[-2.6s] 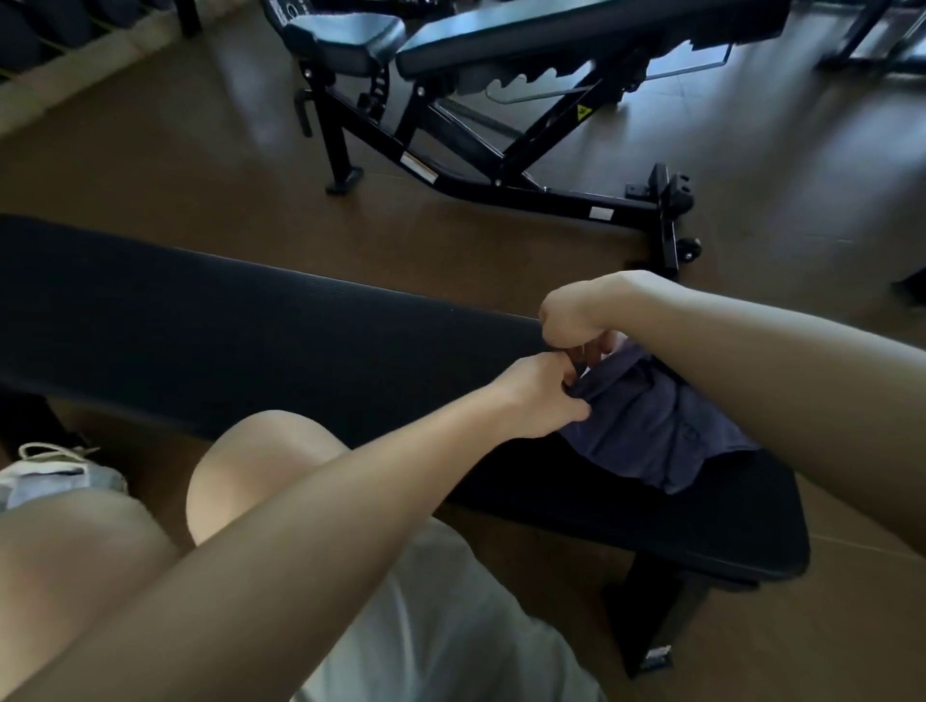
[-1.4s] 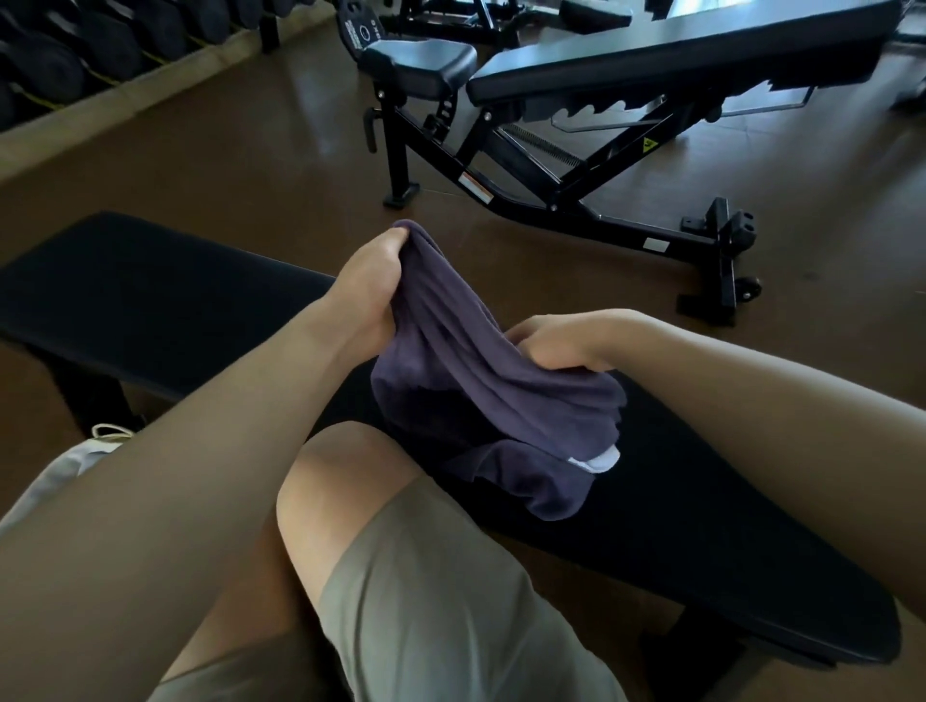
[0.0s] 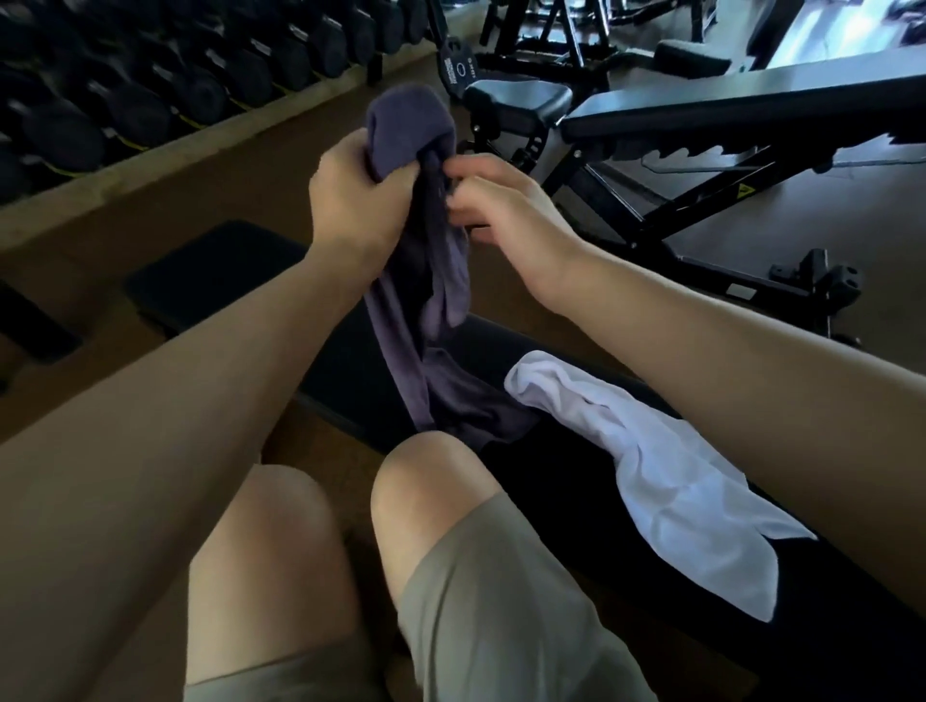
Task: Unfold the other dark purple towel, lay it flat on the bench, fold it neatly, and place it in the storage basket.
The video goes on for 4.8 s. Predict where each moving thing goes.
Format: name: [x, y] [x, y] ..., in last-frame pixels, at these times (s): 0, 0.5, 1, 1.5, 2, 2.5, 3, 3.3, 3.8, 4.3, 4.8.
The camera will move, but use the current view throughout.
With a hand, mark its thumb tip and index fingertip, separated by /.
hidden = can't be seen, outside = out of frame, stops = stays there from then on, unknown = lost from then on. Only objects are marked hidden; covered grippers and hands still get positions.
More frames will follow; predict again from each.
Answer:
dark purple towel: [422, 268] [363, 320] [371, 374] [366, 366] [360, 191] [358, 317] [360, 337] [355, 330] [352, 342] [355, 336] [365, 351]
left hand: [407, 162]/[403, 174] [370, 256]/[356, 241] [302, 321]/[308, 304] [296, 312]/[294, 301] [191, 103]/[197, 103] [214, 337]/[223, 323] [221, 366]/[214, 352] [344, 366]/[331, 354] [464, 439]/[469, 433] [429, 402]/[423, 403] [428, 461]/[439, 459]
right hand: [448, 206]/[436, 178] [386, 263]/[387, 239] [391, 342]/[376, 311] [389, 316]/[395, 315] [456, 153]/[459, 144] [368, 382]/[378, 375] [331, 425]/[351, 432] [378, 377]/[382, 379] [526, 405]/[528, 389] [488, 343]/[513, 339] [506, 335]/[518, 329]

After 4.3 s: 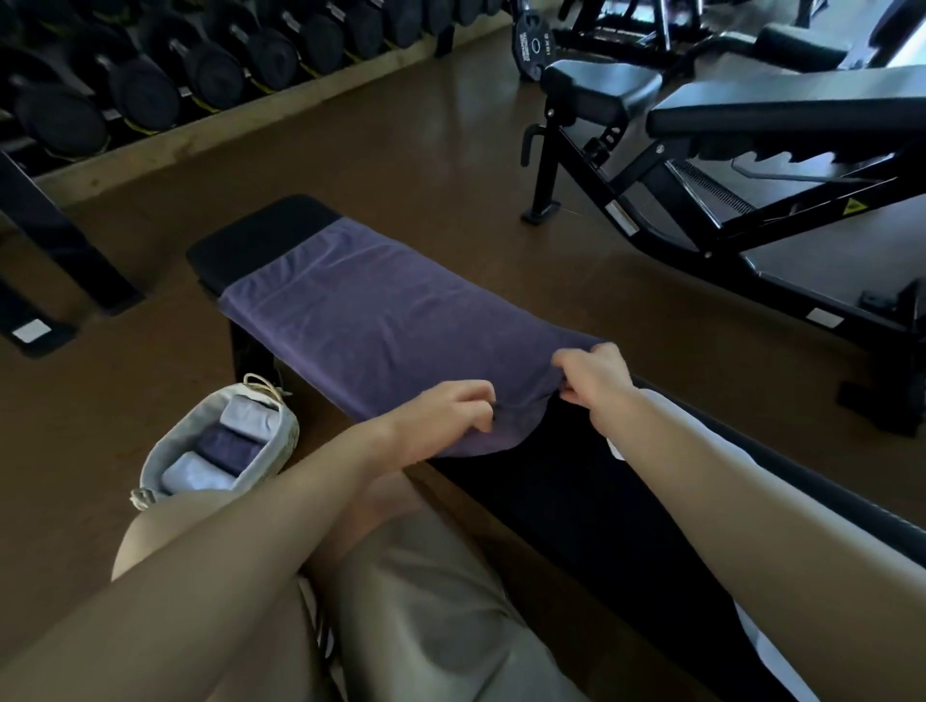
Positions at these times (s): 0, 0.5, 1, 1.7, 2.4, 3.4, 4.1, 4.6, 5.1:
dark purple towel: [405, 330] [412, 343] [429, 360] [456, 408] [456, 408] [433, 371] [407, 347] stops
left hand: [485, 423]/[479, 423] [477, 485]/[490, 486] [459, 404]/[461, 390] [349, 323]/[325, 295] [327, 284]/[316, 259] [217, 282]/[234, 291] [276, 252]/[272, 240] [276, 274]/[251, 256] [358, 324]/[336, 297]
right hand: [550, 358]/[574, 353] [569, 351]/[582, 345] [615, 361]/[636, 350] [383, 307]/[378, 279] [347, 243]/[351, 227] [349, 206]/[356, 212] [312, 210]/[311, 208] [331, 263]/[329, 242] [455, 327]/[463, 298]

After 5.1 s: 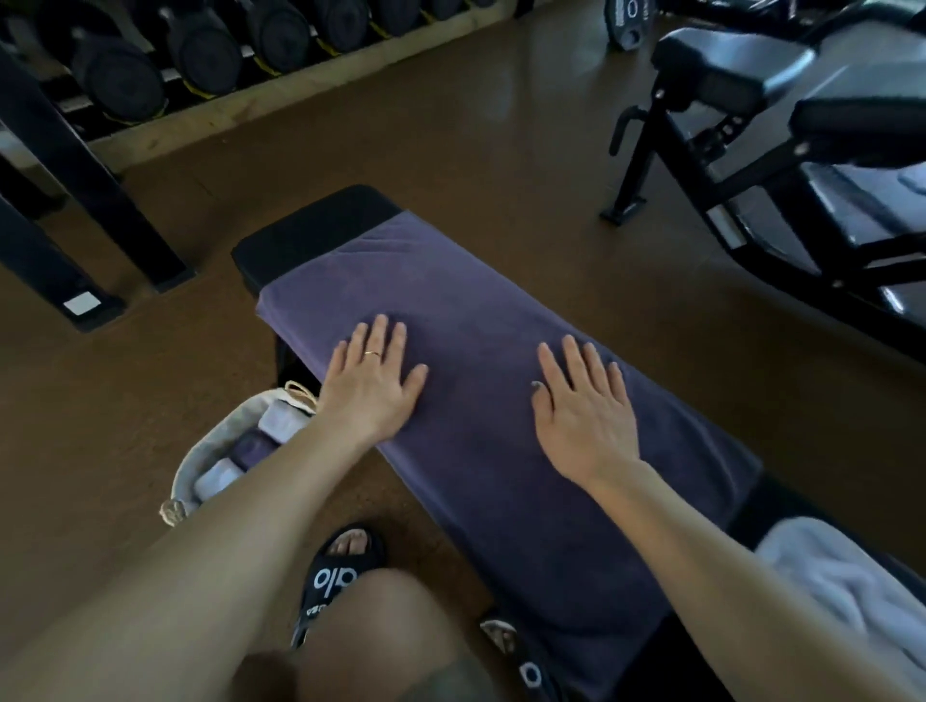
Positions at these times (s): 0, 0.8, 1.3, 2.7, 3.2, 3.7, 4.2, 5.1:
dark purple towel: [492, 405] [492, 405] [492, 405] [492, 405] [492, 405] [492, 405] [492, 405] [472, 394]
left hand: [419, 362]/[395, 323] [649, 630]/[633, 498] [597, 539]/[552, 449] [421, 400]/[401, 352] [374, 319]/[361, 284] [384, 326]/[363, 287] [409, 342]/[382, 296] [612, 666]/[596, 595]
right hand: [541, 380]/[550, 340] [636, 419]/[648, 375] [607, 428]/[615, 381] [465, 416]/[466, 365] [373, 295]/[365, 272] [381, 227]/[381, 208] [458, 303]/[456, 268] [594, 513]/[571, 453]

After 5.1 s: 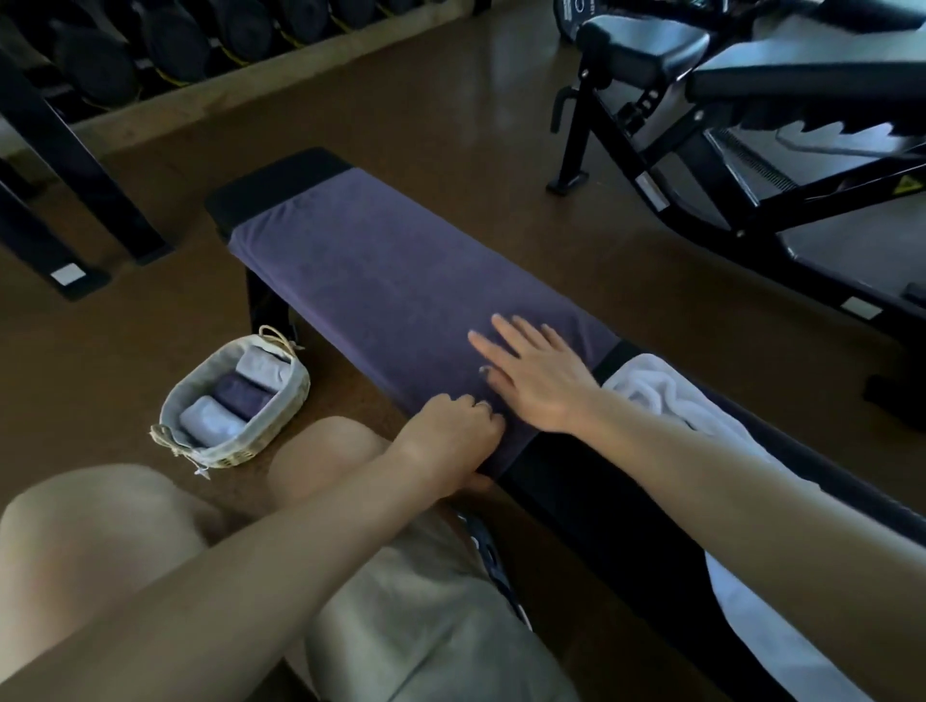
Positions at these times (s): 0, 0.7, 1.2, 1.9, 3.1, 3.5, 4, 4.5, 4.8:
dark purple towel: [405, 297] [403, 293] [395, 281] [363, 261] [359, 267] [346, 257] [399, 286] [404, 293] [411, 299]
left hand: [499, 467]/[490, 424] [490, 421]/[480, 424] [427, 358]/[446, 360] [246, 255]/[264, 249] [280, 238]/[274, 274] [308, 275]/[300, 308] [331, 327]/[343, 331] [292, 250]/[258, 243] [283, 236]/[270, 230]
right hand: [489, 366]/[476, 329] [563, 325]/[587, 302] [574, 297]/[576, 292] [448, 180]/[439, 159] [391, 179]/[414, 204] [435, 217]/[454, 229] [507, 256]/[518, 276] [430, 209]/[437, 216] [419, 193]/[429, 207]

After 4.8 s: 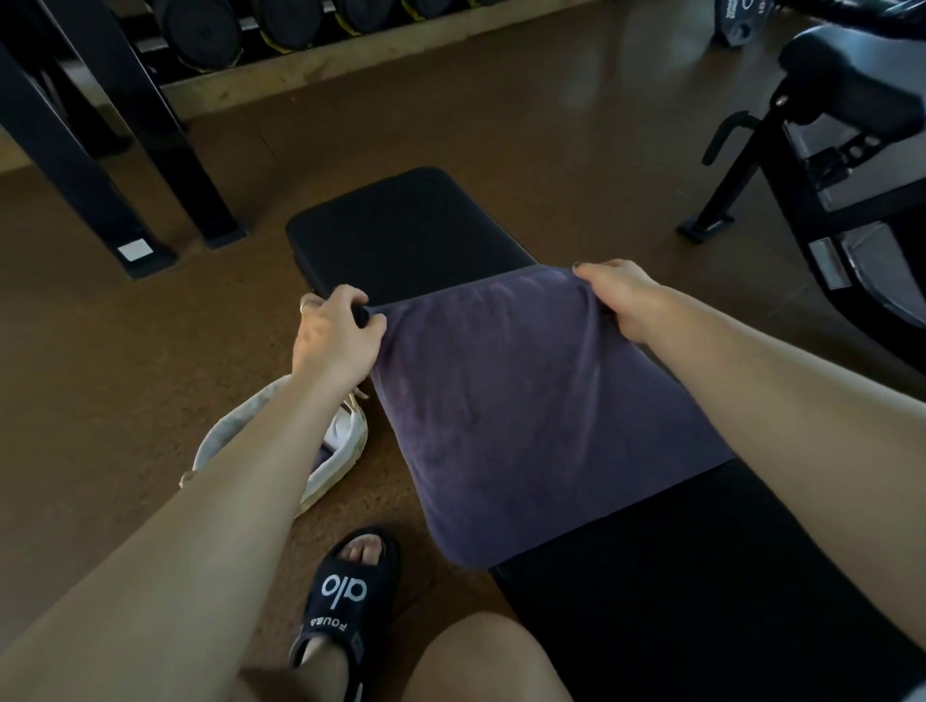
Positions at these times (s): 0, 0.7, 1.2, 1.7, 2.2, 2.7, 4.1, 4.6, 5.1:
dark purple towel: [528, 408] [505, 394] [502, 393] [500, 394] [496, 392] [511, 391] [513, 388] [508, 384] [504, 387]
left hand: [379, 308]/[362, 292] [335, 306]/[335, 298] [336, 309]/[335, 304] [342, 306]/[335, 301] [324, 300]/[326, 302] [387, 282]/[388, 239] [498, 258]/[487, 263] [491, 242]/[484, 244] [518, 314]/[521, 280]
right hand: [567, 265]/[571, 279] [543, 255]/[544, 258] [536, 246]/[538, 244] [536, 241]/[537, 246] [533, 238]/[539, 251] [554, 248]/[550, 273] [558, 267]/[553, 269] [565, 257]/[566, 268] [525, 305]/[529, 273]

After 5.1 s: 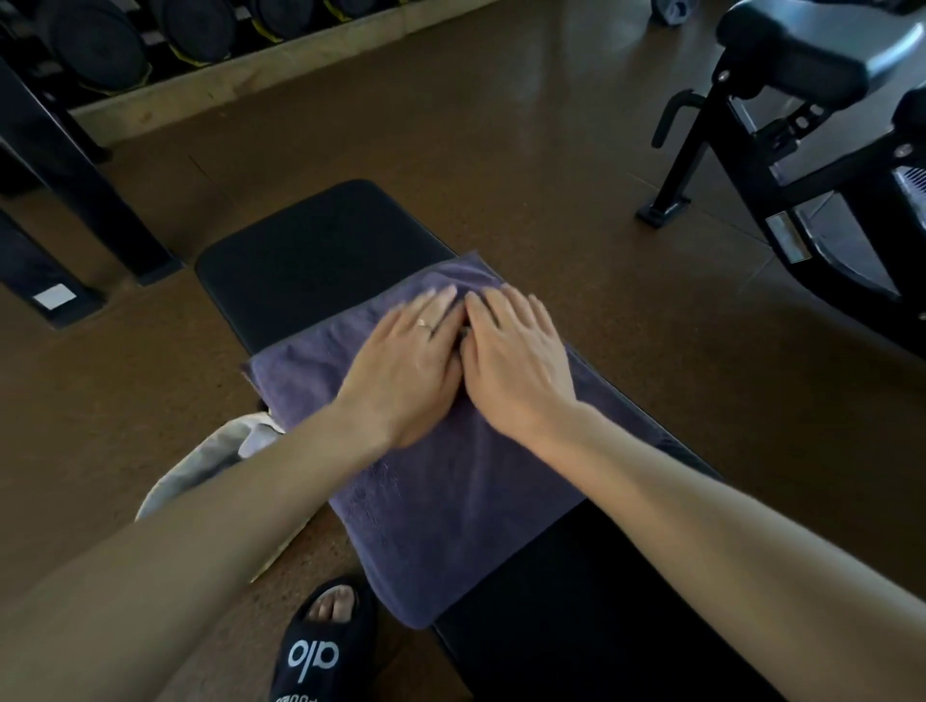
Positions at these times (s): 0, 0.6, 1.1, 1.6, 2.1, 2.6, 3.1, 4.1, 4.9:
dark purple towel: [441, 441] [441, 441] [441, 441] [441, 441] [432, 444] [437, 443] [437, 466] [436, 473] [416, 476]
left hand: [461, 340]/[463, 300] [411, 368]/[406, 319] [380, 387]/[360, 336] [358, 419]/[330, 454] [336, 441]/[321, 449] [316, 427]/[320, 450] [334, 426]/[340, 440] [331, 404]/[343, 421] [306, 407]/[311, 407]
right hand: [467, 329]/[471, 291] [489, 408]/[498, 348] [540, 412]/[546, 356] [564, 402]/[603, 361] [605, 388]/[621, 362] [341, 643]/[314, 532] [327, 587]/[343, 509] [339, 542]/[374, 481] [363, 566]/[378, 556]

